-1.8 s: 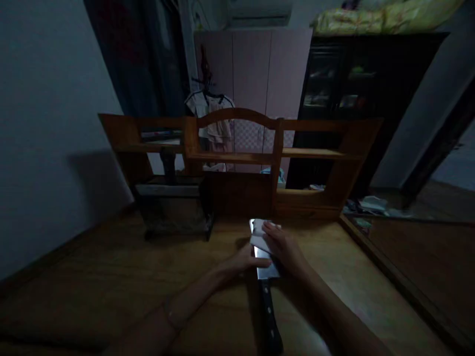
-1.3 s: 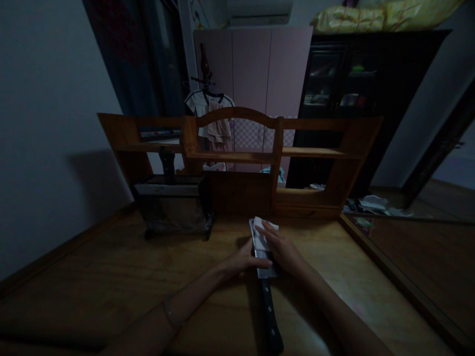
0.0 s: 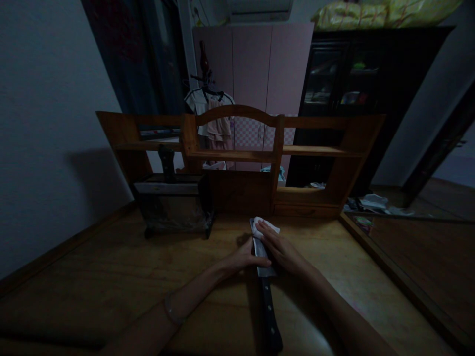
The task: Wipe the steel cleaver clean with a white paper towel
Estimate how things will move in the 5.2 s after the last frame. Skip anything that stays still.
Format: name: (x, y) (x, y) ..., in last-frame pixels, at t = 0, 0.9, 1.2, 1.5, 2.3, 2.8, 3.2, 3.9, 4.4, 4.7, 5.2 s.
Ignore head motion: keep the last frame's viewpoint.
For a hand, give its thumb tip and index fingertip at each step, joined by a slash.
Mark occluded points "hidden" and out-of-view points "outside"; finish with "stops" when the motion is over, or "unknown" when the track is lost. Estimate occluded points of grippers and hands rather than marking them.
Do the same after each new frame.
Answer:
white paper towel: (264, 229) (264, 232) (268, 228) (258, 234) (265, 226) (254, 232) (265, 225) (265, 225) (254, 232) (252, 234) (274, 228)
left hand: (271, 264)/(268, 232) (270, 263)/(269, 235) (270, 263)/(268, 238) (270, 265)/(271, 246) (266, 265)/(268, 237) (267, 268)/(272, 246) (269, 276)/(273, 240) (268, 277)/(272, 240) (267, 273)/(272, 257) (266, 272)/(274, 250) (268, 274)/(272, 236)
right hand: (265, 241)/(258, 225) (265, 241)/(256, 231) (273, 234)/(266, 229) (264, 240)/(254, 235) (271, 233)/(263, 226) (265, 237)/(256, 233) (267, 237)/(257, 224) (269, 235)/(260, 221) (261, 243)/(250, 232) (263, 246)/(251, 235) (273, 235)/(269, 226)

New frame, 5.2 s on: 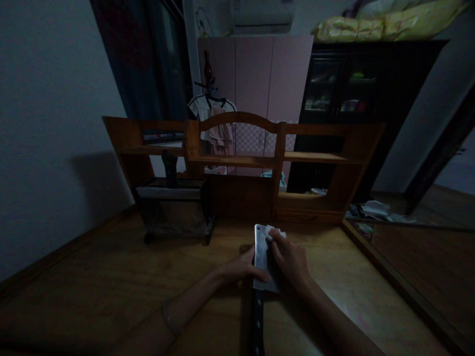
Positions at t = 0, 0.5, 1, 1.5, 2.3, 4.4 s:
white paper towel: (275, 235) (261, 233) (261, 234) (259, 242) (258, 238) hidden
left hand: (270, 284)/(273, 244) (270, 285)/(275, 250) (270, 285)/(275, 254) (269, 285)/(275, 262) (268, 278)/(275, 256) (271, 278)/(271, 248)
right hand: (275, 242)/(270, 232) (266, 251)/(255, 233) (264, 251)/(254, 233) (268, 253)/(258, 240) (263, 254)/(255, 235) unknown

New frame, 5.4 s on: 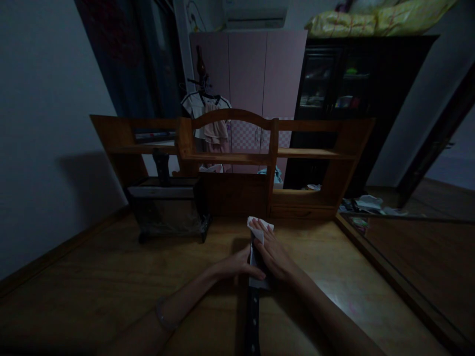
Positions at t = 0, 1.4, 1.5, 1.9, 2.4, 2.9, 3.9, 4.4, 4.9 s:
steel cleaver with black handle: (256, 283) (256, 272) stops
white paper towel: (259, 228) (256, 238) (255, 239) (264, 249) (274, 251) (270, 243) (266, 240) (269, 246) (271, 242)
left hand: (265, 280)/(269, 240) (265, 268)/(267, 241) stops
right hand: (257, 242)/(253, 222) (261, 246)/(251, 240) (262, 245)/(253, 243) (270, 238)/(268, 253) (278, 235)/(273, 248) (279, 231)/(268, 242) (277, 230)/(263, 241) (276, 234)/(266, 248) (280, 230)/(268, 242)

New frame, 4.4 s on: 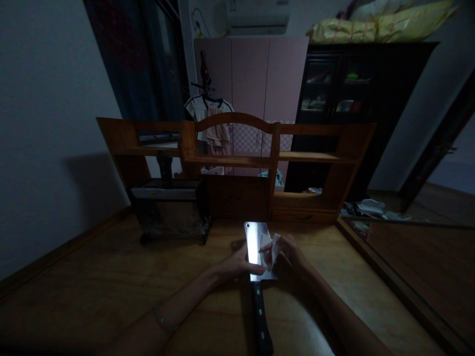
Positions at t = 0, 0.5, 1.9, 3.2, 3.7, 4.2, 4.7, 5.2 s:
white paper towel: (270, 249) (272, 245) (264, 238) (266, 240) (266, 242) (267, 243) (268, 244) (290, 225)
right hand: (278, 238)/(267, 251) (281, 233)/(269, 245) (270, 240)/(261, 229) (275, 238)/(264, 238) (278, 238)/(264, 238) unknown

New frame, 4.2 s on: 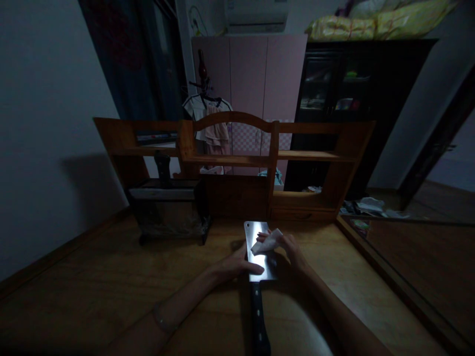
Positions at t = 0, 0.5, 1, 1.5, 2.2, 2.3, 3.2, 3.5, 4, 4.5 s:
white paper towel: (266, 242) (267, 244) (290, 224) (279, 230) (261, 240) (261, 240) (267, 227) (266, 230) (262, 228) hidden

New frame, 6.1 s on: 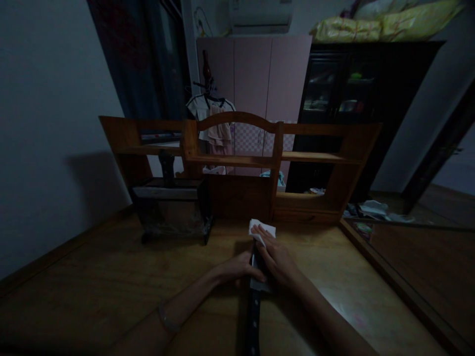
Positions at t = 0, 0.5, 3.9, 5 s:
steel cleaver with black handle: (257, 285) (257, 284) (261, 271) (262, 266)
white paper towel: (262, 231) (263, 236) (273, 252) (268, 245)
left hand: (266, 283)/(272, 261) (265, 283)/(270, 254) (265, 287)/(275, 254) (268, 258)/(272, 255)
right hand: (259, 246)/(253, 228) (263, 249)/(253, 234) (299, 250)/(302, 223) (273, 247)/(271, 233)

